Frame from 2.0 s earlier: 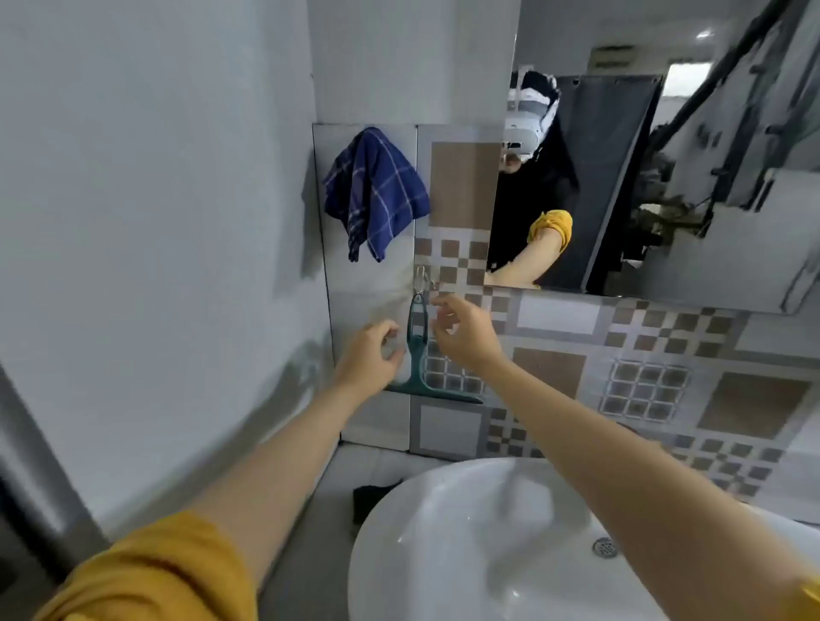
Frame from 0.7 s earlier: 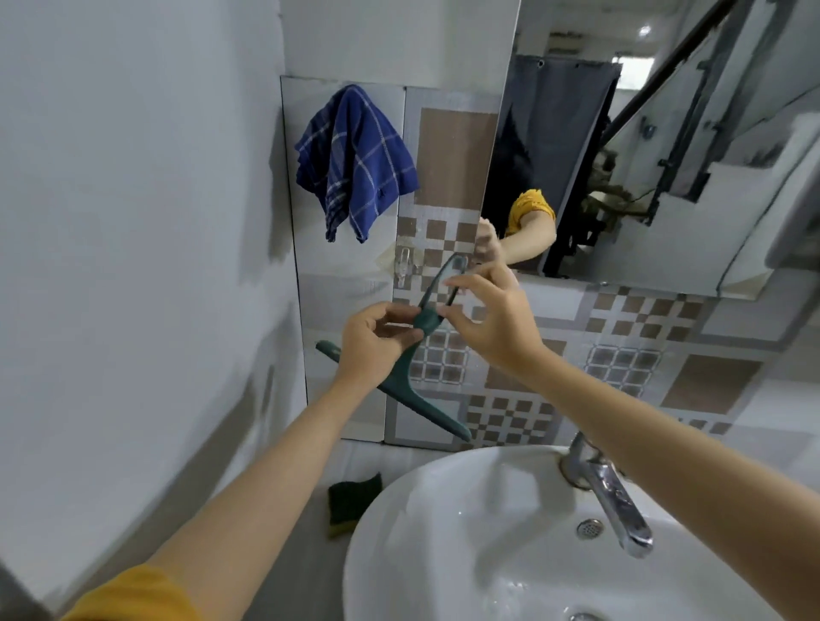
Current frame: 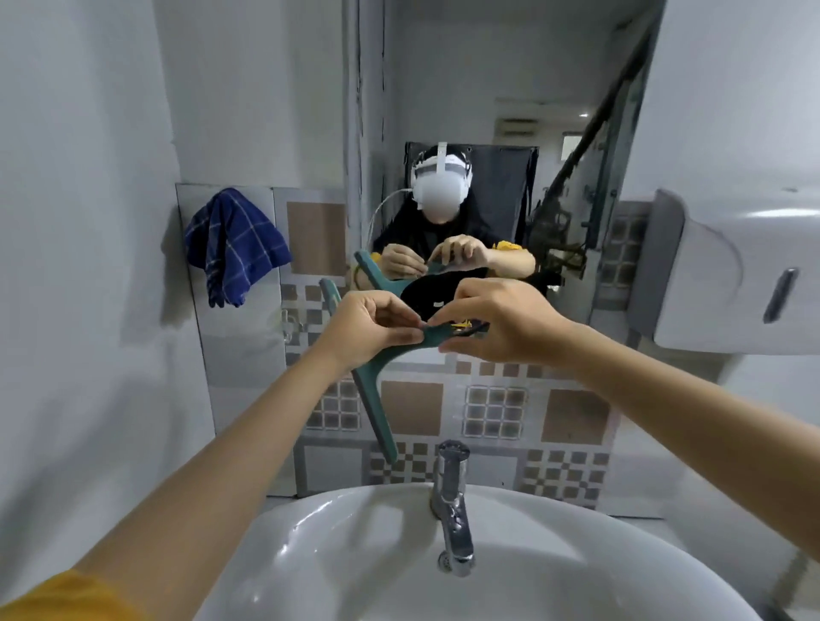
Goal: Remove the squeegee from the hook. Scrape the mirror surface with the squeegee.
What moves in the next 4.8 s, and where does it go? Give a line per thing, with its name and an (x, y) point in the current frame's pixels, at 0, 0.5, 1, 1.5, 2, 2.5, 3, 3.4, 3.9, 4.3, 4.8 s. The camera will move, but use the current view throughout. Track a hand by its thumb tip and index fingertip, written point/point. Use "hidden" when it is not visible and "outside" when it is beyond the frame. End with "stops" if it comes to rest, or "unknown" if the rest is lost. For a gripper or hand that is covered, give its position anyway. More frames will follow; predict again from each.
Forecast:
teal squeegee: (391, 348) (490, 87) outside outside outside outside outside outside outside outside (595, 14)
left hand: (423, 337)/(421, 321) (392, 181)/(382, 159) (377, 168)/(362, 114) (359, 170)/(356, 126) (356, 171)/(350, 123) (360, 172)/(345, 114) (360, 176)/(345, 115) (352, 180)/(345, 117) (356, 177)/(347, 122) (352, 180)/(347, 123) (358, 186)/(349, 127)
right hand: (442, 347)/(431, 320) (542, 105)/(531, 76) outside outside outside outside outside outside outside (652, 25)/(660, 31) (584, 56)/(595, 55)

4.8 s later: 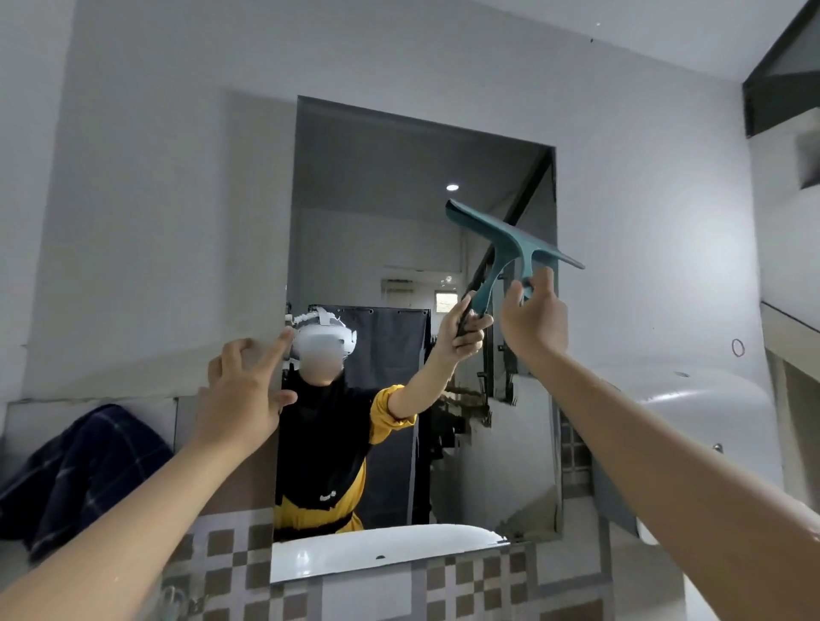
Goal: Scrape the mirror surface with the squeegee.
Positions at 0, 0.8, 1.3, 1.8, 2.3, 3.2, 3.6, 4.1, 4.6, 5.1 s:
teal squeegee: (525, 253) (457, 280) (374, 272) (352, 280) (401, 291) (453, 296) (527, 299) (540, 321) (526, 330) (470, 356)
left hand: (294, 392)/(287, 330) (292, 402)/(291, 333) (294, 398)/(285, 335) (293, 459)/(280, 371) (295, 457)/(281, 370) (298, 452)/(285, 371) (303, 449)/(282, 371) (293, 458)/(283, 370) (293, 458)/(283, 373) (286, 470)/(285, 392)
right hand: (519, 281)/(524, 279) (440, 303)/(451, 298) (351, 296)/(364, 293) (352, 326)/(365, 318) (444, 329)/(439, 303) (503, 329)/(493, 307) (578, 337)/(570, 318) (570, 364)/(568, 350) (534, 366)/(536, 359) (450, 371)/(459, 378)

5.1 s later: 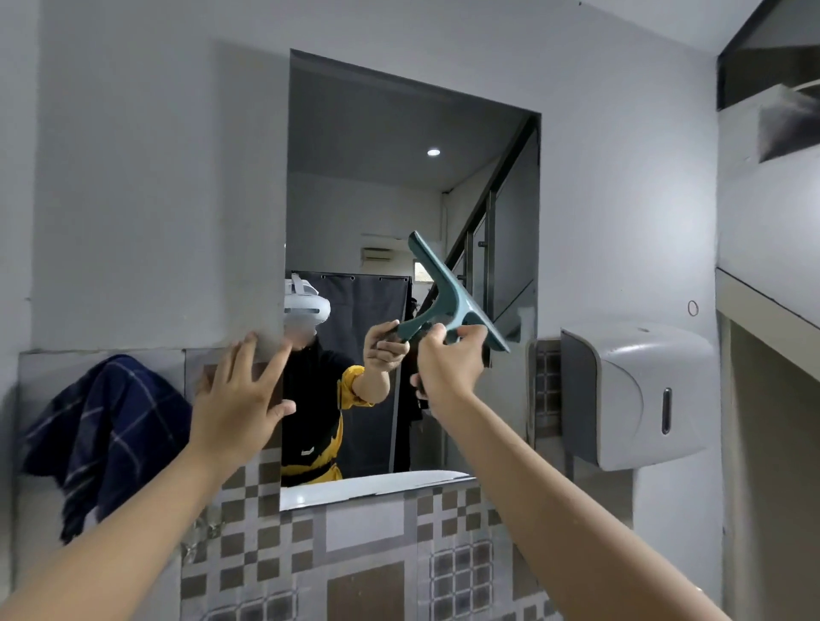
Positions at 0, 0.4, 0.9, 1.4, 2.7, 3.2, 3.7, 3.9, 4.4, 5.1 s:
teal squeegee: (459, 310) (394, 320) (366, 331) (360, 340) (483, 348) (512, 373) (503, 386) (499, 389) (461, 410) (380, 416)
left hand: (289, 415)/(286, 345) (283, 443)/(281, 357) (284, 437)/(282, 357) (282, 438)/(280, 364) (284, 458)/(280, 376) (284, 461)/(282, 379) (282, 462)/(281, 379) (281, 461)/(282, 381) (287, 497)/(281, 406) (273, 523)/(278, 414)
right hand: (441, 324)/(449, 330) (363, 339)/(374, 344) (331, 357)/(346, 359) (342, 392)/(356, 378) (517, 394)/(513, 365) (538, 421)/(539, 395) (506, 432)/(513, 420) (498, 424)/(505, 418) (443, 426)/(450, 429) (342, 434)/(357, 438)

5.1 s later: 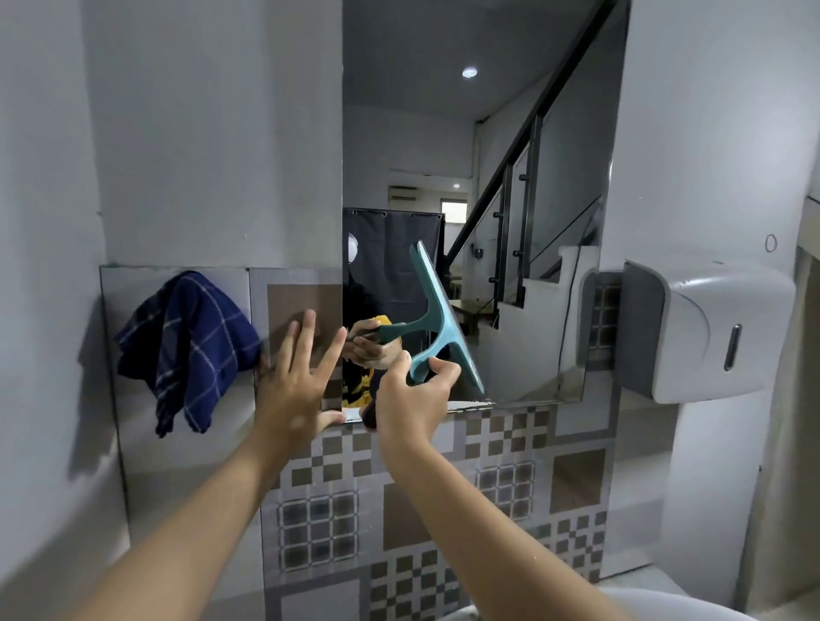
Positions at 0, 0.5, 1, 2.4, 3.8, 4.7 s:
teal squeegee: (443, 337) (407, 339) (423, 340) (537, 352) (534, 410) (430, 424)
left hand: (337, 432)/(337, 335) (341, 423)/(337, 333) (342, 425)/(333, 355) stops
right hand: (406, 352)/(420, 357) (369, 371)/(388, 371) (411, 404)/(425, 377) (567, 410)/(567, 380) (532, 443)/(536, 442) (402, 458)/(408, 459)

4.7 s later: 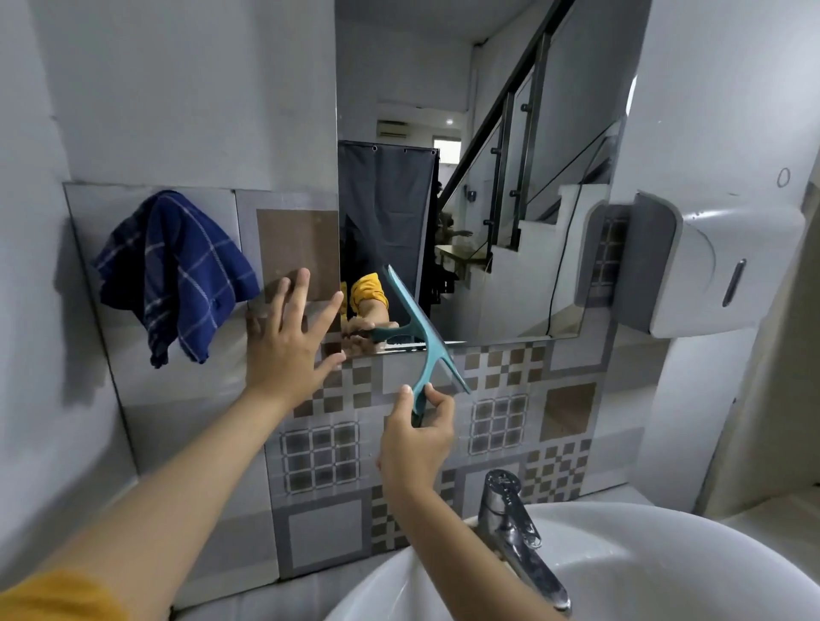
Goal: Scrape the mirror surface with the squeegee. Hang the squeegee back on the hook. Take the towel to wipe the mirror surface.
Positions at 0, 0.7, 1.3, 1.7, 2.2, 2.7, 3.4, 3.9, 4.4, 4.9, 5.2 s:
teal squeegee: (433, 356) (399, 373) (410, 393) (410, 423) (373, 426) (298, 467) (270, 495) (276, 475) (272, 465) stops
blue checked towel: (173, 271) (173, 271) (173, 271) (173, 271) (173, 271) (173, 271) (173, 271) (173, 271) (188, 273) (190, 280) (188, 247)
left hand: (342, 353)/(333, 291) (302, 377)/(299, 301) (330, 390)/(313, 306) (422, 427)/(433, 404) (381, 448)/(394, 429) (303, 476)/(303, 430) (265, 508)/(265, 466) (266, 473)/(257, 439) (131, 221)/(130, 216) (139, 209)/(151, 204) (122, 177)/(138, 165)
right hand: (404, 388)/(410, 390) (376, 431)/(386, 423) (410, 450)/(420, 425) (459, 474)/(450, 437) (440, 418)/(433, 369) (317, 395)/(323, 346) (277, 438)/(275, 398) (271, 410)/(273, 384) (223, 227)/(223, 211) (187, 217)/(169, 192) (187, 185)/(145, 145)

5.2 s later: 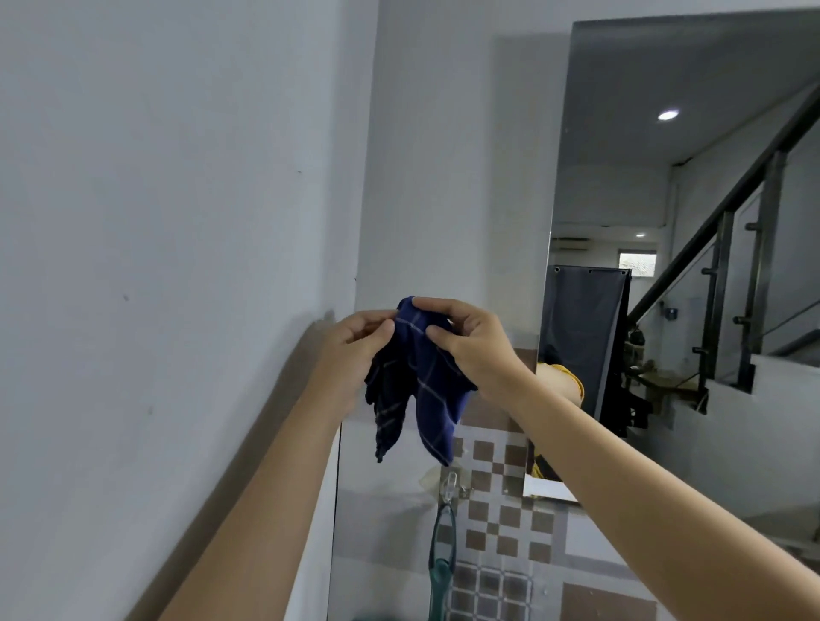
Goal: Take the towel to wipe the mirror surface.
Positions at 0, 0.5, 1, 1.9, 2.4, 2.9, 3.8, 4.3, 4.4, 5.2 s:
blue checked towel: (418, 374) (485, 471) (588, 513) (684, 521) (778, 495) outside (730, 85) (615, 87) (620, 91) outside
left hand: (392, 324)/(402, 316) (456, 401)/(472, 381) (593, 407)/(645, 379) (690, 412)/(687, 365) (740, 356)/(779, 349) (681, 268)/(652, 227) (577, 314)/(562, 197) (571, 322)/(565, 196) (572, 321)/(567, 195) (583, 327)/(569, 202)
right hand: (429, 329)/(412, 305) (520, 386)/(498, 373) (650, 402)/(635, 389) (710, 448)/(712, 392) outside outside (700, 59)/(718, 11) (572, 88)/(559, 50) (581, 98)/(558, 70) outside

